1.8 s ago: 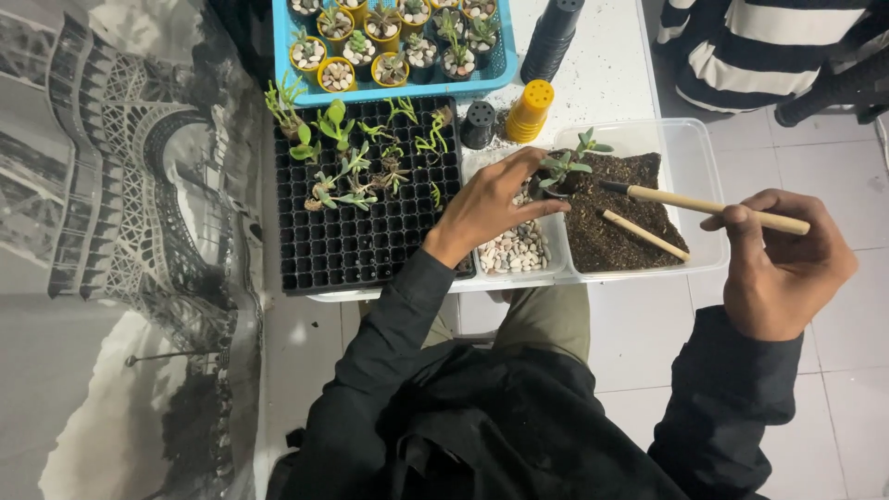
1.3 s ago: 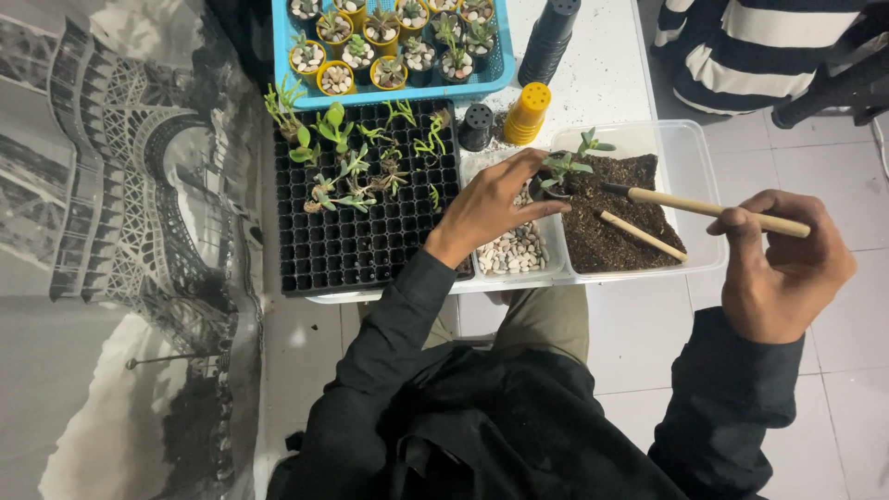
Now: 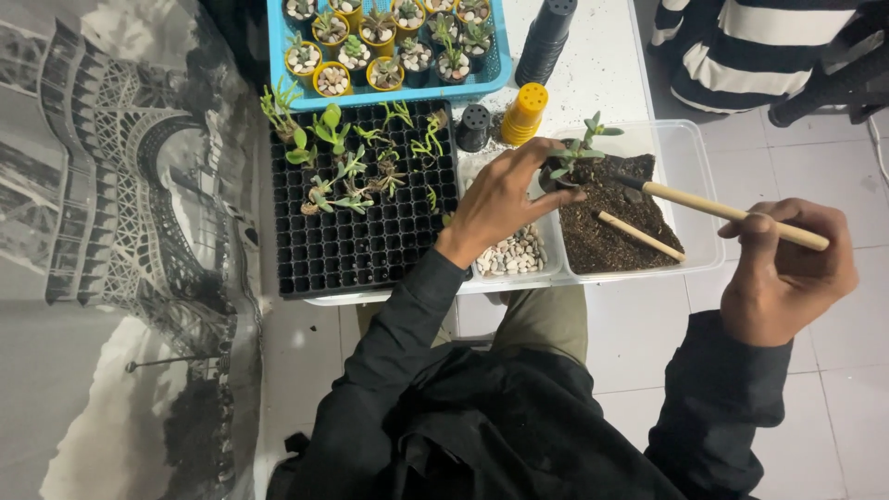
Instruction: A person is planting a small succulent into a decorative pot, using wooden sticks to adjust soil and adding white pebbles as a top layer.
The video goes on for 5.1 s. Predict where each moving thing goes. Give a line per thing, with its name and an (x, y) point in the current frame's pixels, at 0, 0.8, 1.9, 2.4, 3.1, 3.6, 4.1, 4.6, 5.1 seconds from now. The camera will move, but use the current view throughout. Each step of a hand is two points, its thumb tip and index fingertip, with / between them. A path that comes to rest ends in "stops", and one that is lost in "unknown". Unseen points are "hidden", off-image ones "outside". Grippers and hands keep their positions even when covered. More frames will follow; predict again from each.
small black pot with succulent: (564, 168) (551, 161) (506, 153) (514, 145) (520, 155) (519, 169) stops
mini shovel with wooden handle: (720, 211) (752, 213) (688, 245) stops
left hand: (577, 204)/(560, 155) (561, 191)/(544, 146) (518, 189)/(497, 147) (528, 178)/(505, 141) (533, 182)/(512, 148) (527, 194)/(514, 160) stops
right hand: (759, 204)/(765, 223) (806, 212)/(804, 227) (496, 236)/(500, 208) (504, 226)/(501, 231) (518, 221)/(511, 213) (549, 189)/(547, 181) (533, 185)/(533, 173) (531, 189)/(525, 182) (543, 188)/(543, 180)

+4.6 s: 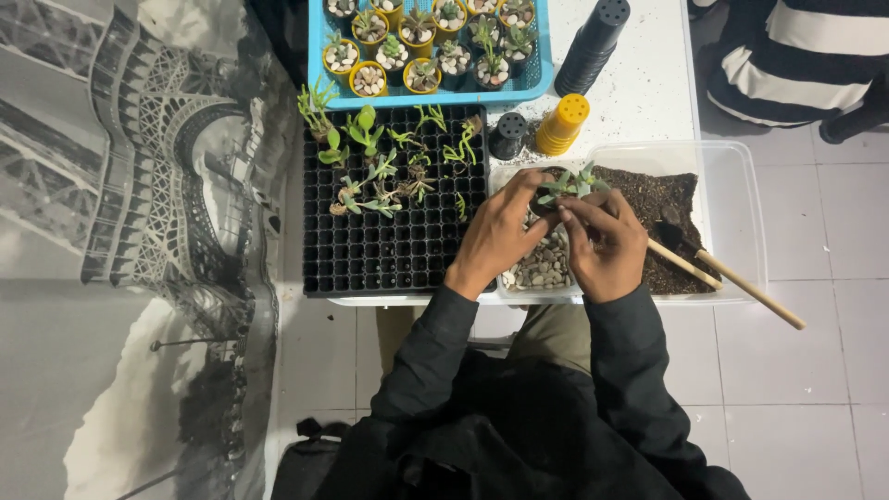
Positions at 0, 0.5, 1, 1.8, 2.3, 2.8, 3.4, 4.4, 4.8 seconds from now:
small black pot with succulent: (554, 190) (555, 189) (554, 189) (558, 188) (556, 188) (555, 188) (551, 185) (557, 192) (586, 203)
mini shovel with wooden handle: (728, 275) (728, 275) (728, 275) (728, 275) (728, 275) (728, 275) (728, 275) (741, 232) (701, 215)
left hand: (549, 210)/(552, 176) (555, 210)/(551, 176) (564, 210)/(551, 171) (566, 214)/(554, 152) (560, 214)/(549, 147) (562, 212)/(548, 145) (560, 213)/(538, 142) (566, 218)/(556, 158) (592, 230)/(585, 171)
right hand: (565, 206)/(560, 198) (578, 205)/(578, 196) (600, 193)/(601, 179) (579, 157)/(588, 146) (569, 171)/(567, 158) (613, 149)/(587, 142) (783, 257)/(772, 250) (802, 231)/(776, 241) (737, 212)/(737, 212)

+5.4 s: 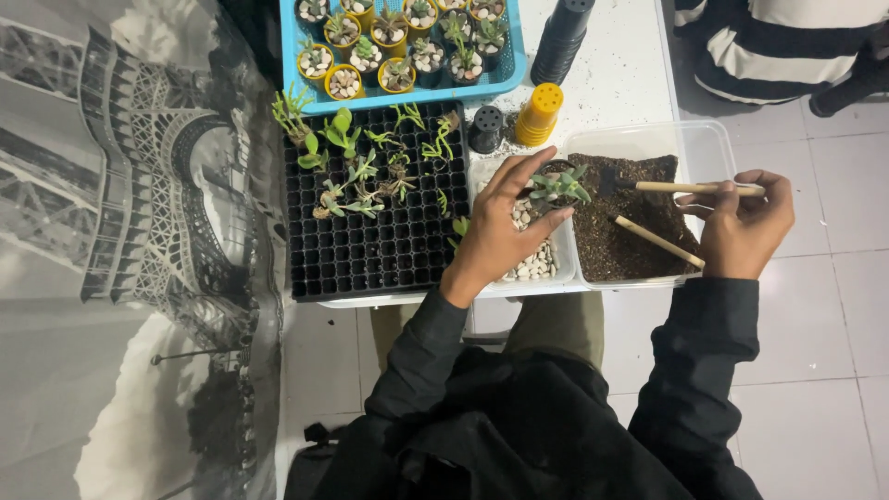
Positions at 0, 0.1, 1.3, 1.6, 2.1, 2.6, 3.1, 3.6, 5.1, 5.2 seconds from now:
small black pot with succulent: (557, 187) (556, 186) (564, 196) (573, 198) (575, 206) (578, 207) (579, 207) (580, 206) (534, 181) (537, 179)
mini shovel with wooden handle: (681, 187) (681, 190) (750, 189) (762, 167) (717, 141) (702, 138) (699, 138) (701, 134) (693, 207) (693, 207)
left hand: (567, 212)/(552, 148) (566, 209)/(551, 145) (572, 223)/(565, 152) (576, 229)/(570, 152) (576, 235)/(575, 153) (577, 233)/(578, 153) (578, 234)/(580, 153) (576, 232)/(578, 152) (540, 205)/(525, 148) (545, 207)/(527, 148)
right hand: (729, 184)/(737, 182) (730, 186)/(737, 183) (806, 187)/(829, 180) (827, 162)/(844, 146) (782, 117)/(796, 91) (761, 107)/(777, 75) (752, 96)/(775, 69) (757, 91)/(779, 65) (665, 192)/(696, 151) (588, 210)/(613, 150)

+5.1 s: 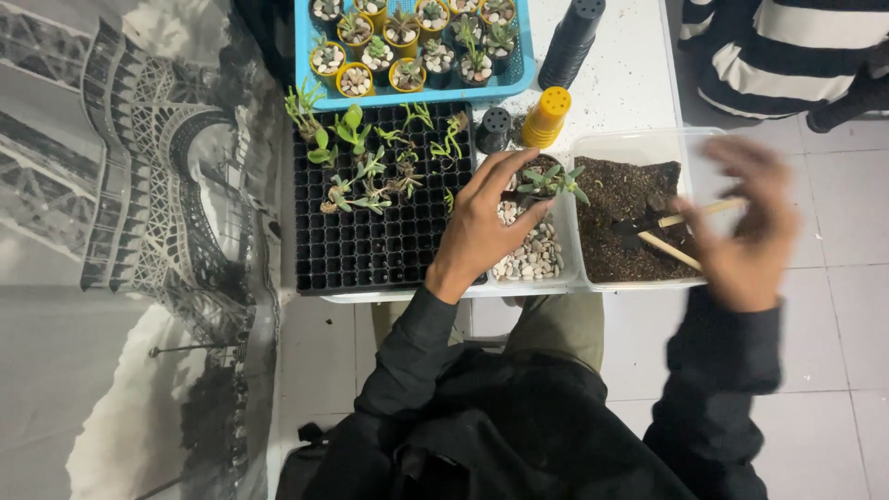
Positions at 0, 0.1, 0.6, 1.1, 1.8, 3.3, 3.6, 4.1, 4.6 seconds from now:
small black pot with succulent: (542, 182) (545, 180) (550, 182) (551, 184) (542, 176) (519, 164) (521, 164) (532, 170) (536, 174)
left hand: (547, 206)/(535, 149) (552, 208)/(536, 149) (555, 210)/(534, 176) (559, 208)/(543, 179) (551, 204)/(531, 158) (536, 184)/(509, 144) (536, 184)/(513, 141) (540, 188)/(525, 143) (545, 192)/(531, 151)
right hand: (671, 196)/(701, 156) (597, 210)/(622, 152) (580, 173)/(582, 131) (575, 179)/(591, 120) (572, 186)/(601, 121) (512, 234)/(509, 234) (515, 237)/(504, 229) (555, 185)/(555, 178) (551, 178)/(551, 173)

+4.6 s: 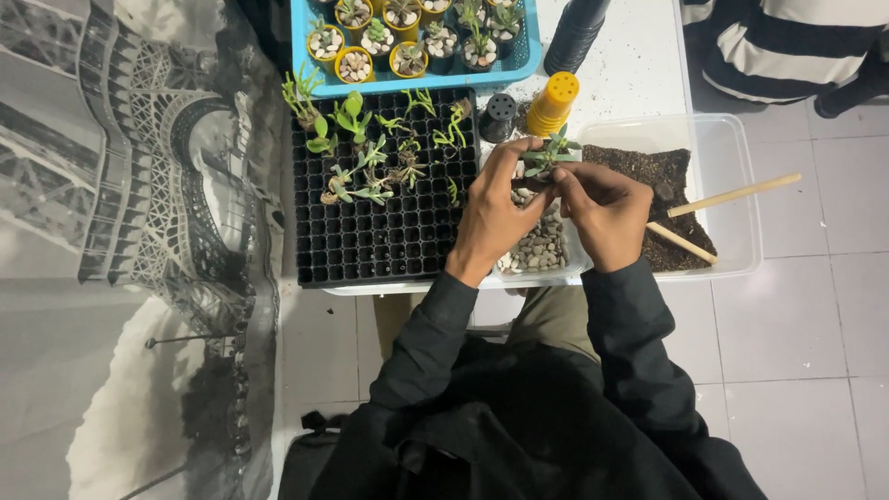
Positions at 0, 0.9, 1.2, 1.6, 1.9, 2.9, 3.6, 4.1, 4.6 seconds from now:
right hand: (558, 169)/(559, 164) (574, 189)/(554, 169) (576, 190)/(557, 167) (571, 193)/(550, 172) (597, 179)/(590, 169) (592, 166)/(602, 153) (562, 175)/(573, 163) (574, 176)/(570, 166) (576, 176)/(568, 166)

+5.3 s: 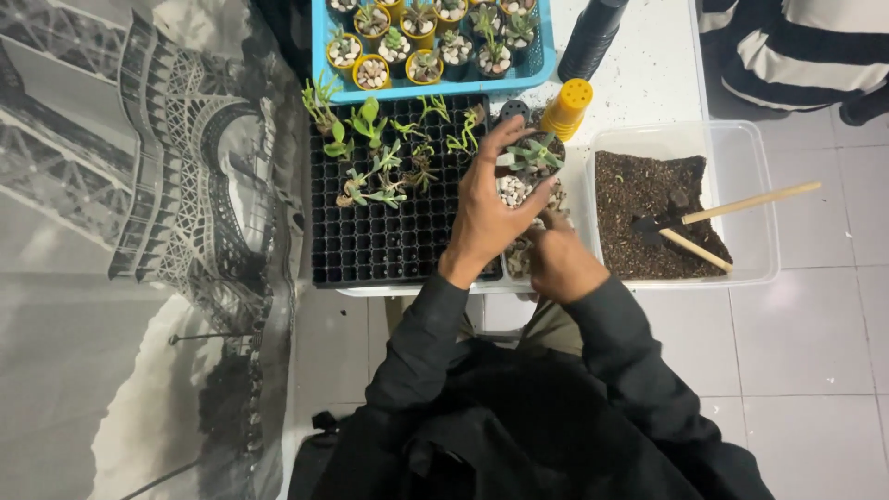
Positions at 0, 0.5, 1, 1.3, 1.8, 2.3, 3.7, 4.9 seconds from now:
small black pot with succulent: (538, 154) (534, 151) (529, 146) (529, 145) (536, 146) (536, 149) (550, 166) (555, 175)
left hand: (547, 178)/(515, 114) (542, 178)/(508, 111) (538, 172)/(502, 107) (540, 171)/(504, 104) (549, 172)/(514, 107) (548, 178)/(518, 112) (529, 198)/(532, 141) (524, 194)/(542, 147)
right hand: (535, 258)/(523, 241) (525, 235)/(523, 221) (520, 234)/(521, 221) (518, 229)/(524, 229) (533, 230)/(527, 200) (579, 186)/(583, 188) (595, 145)/(598, 139) (589, 174)/(571, 167)

